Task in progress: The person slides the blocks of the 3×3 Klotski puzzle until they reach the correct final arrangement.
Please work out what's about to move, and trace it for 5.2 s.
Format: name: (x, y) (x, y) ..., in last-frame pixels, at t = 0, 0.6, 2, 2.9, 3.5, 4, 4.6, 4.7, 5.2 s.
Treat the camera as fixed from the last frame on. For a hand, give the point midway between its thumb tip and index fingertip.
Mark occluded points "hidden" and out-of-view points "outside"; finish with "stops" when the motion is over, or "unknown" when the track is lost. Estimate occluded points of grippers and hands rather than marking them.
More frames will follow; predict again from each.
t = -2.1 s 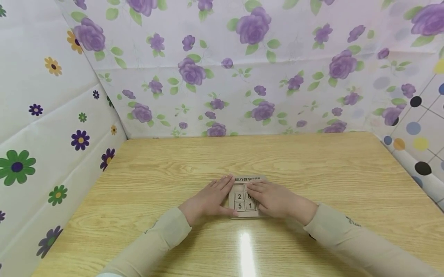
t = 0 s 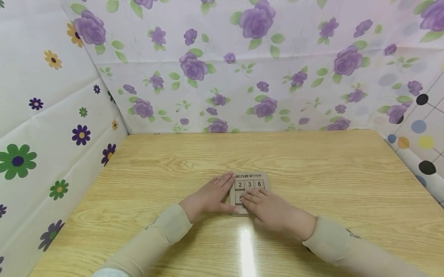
wooden number 5 tile: (240, 199) (240, 193) (240, 193) (240, 193) (240, 193) (241, 193) (250, 193) stops
wooden number 8 tile: hidden hidden (249, 193) (250, 201) hidden hidden (250, 203) (250, 203) hidden
right hand: (245, 205) (246, 201) (248, 203) (253, 205) (248, 204) (243, 201) (252, 200) (251, 202) (245, 212)

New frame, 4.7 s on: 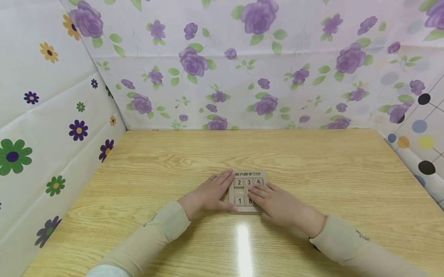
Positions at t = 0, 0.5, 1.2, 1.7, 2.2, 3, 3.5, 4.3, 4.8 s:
wooden number 1 tile: (239, 201) (239, 201) (240, 191) stops
wooden number 8 tile: (250, 201) hidden hidden (249, 201) (250, 200) (240, 200) stops
wooden number 4 tile: hidden hidden hidden hidden hidden hidden (259, 200) (257, 200) (249, 200)
right hand: (251, 200) (244, 210) (243, 202) (252, 207) (255, 209) (244, 210) (262, 205) (262, 206) (256, 206)

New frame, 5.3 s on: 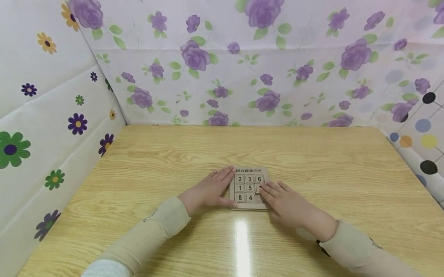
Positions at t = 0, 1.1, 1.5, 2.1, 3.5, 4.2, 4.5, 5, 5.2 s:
wooden number 7 tile: (260, 189) (261, 198) stops
wooden number 3 tile: (250, 179) (250, 179) (250, 179) (250, 179) (253, 179) (259, 180) hidden hidden hidden
right hand: (261, 197) (263, 196) (261, 188) (262, 196) (254, 185) (260, 185) (251, 184) (245, 184) (250, 184)

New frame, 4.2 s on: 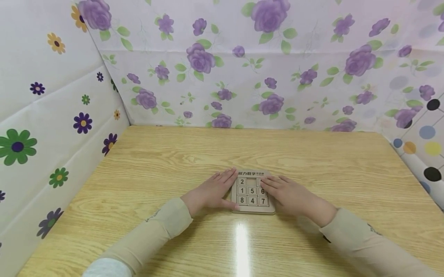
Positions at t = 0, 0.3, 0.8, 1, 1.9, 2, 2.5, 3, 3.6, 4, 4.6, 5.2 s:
wooden number 2 tile: (242, 182) (242, 182) (243, 182) (248, 182) (252, 182) stops
wooden number 5 tile: (252, 191) (252, 191) (252, 191) (252, 191) (252, 191) (252, 191) (252, 191) (252, 191) (251, 191) (244, 191) stops
right hand: (263, 188) (254, 187) (248, 187) (252, 187) (247, 197) (245, 198) (244, 190) (248, 188) (252, 196) (246, 197) (249, 197) (256, 205)

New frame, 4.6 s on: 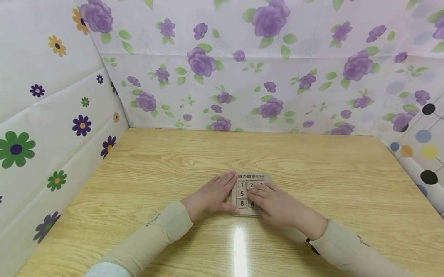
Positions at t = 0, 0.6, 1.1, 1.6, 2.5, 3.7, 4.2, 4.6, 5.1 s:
wooden number 5 tile: (242, 194) (242, 194) (242, 194) (242, 194) (242, 194) (242, 203) stops
wooden number 8 tile: (242, 203) (242, 203) (242, 203) (243, 203) (252, 204) hidden (253, 204) stops
wooden number 4 tile: (253, 204) (253, 201) (252, 194) (252, 194) (252, 194) (252, 194) (250, 194) (242, 194) (242, 194)
right hand: (249, 200) (256, 208) (254, 201) (246, 211) (255, 210) (247, 212) (252, 204) (245, 203) (255, 203)

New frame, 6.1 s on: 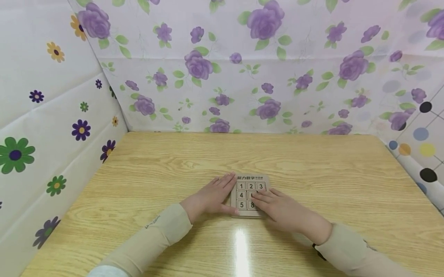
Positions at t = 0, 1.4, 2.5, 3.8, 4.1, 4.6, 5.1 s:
wooden number 8 tile: (253, 205) (253, 205) (254, 205) (262, 205) (262, 205) hidden hidden
right hand: (255, 204) (262, 207) (257, 213) (261, 216) (262, 215) (248, 215) (253, 214)

